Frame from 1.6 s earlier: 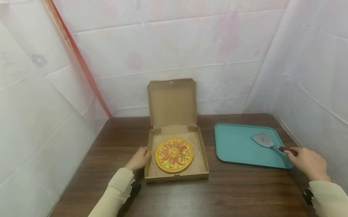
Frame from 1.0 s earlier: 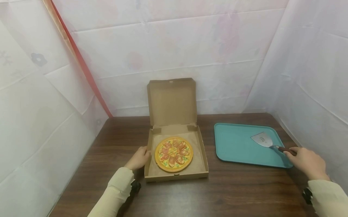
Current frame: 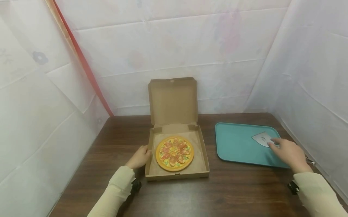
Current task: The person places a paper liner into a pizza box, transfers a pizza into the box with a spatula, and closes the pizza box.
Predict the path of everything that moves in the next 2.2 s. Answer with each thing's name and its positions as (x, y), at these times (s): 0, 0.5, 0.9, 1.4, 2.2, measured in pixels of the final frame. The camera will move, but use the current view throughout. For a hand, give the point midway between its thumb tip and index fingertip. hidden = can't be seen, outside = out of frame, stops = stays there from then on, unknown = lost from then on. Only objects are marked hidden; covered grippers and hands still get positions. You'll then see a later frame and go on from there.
right hand: (266, 142) (239, 137) (219, 137) (206, 137) unknown

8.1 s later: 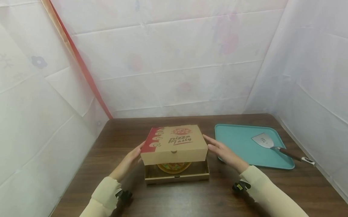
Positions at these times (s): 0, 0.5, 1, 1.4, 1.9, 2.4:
left hand: (139, 146) (142, 153) (144, 153) (144, 153) (145, 156) (145, 156)
right hand: (201, 140) (199, 146) (197, 148) (196, 149) (196, 151) (196, 153)

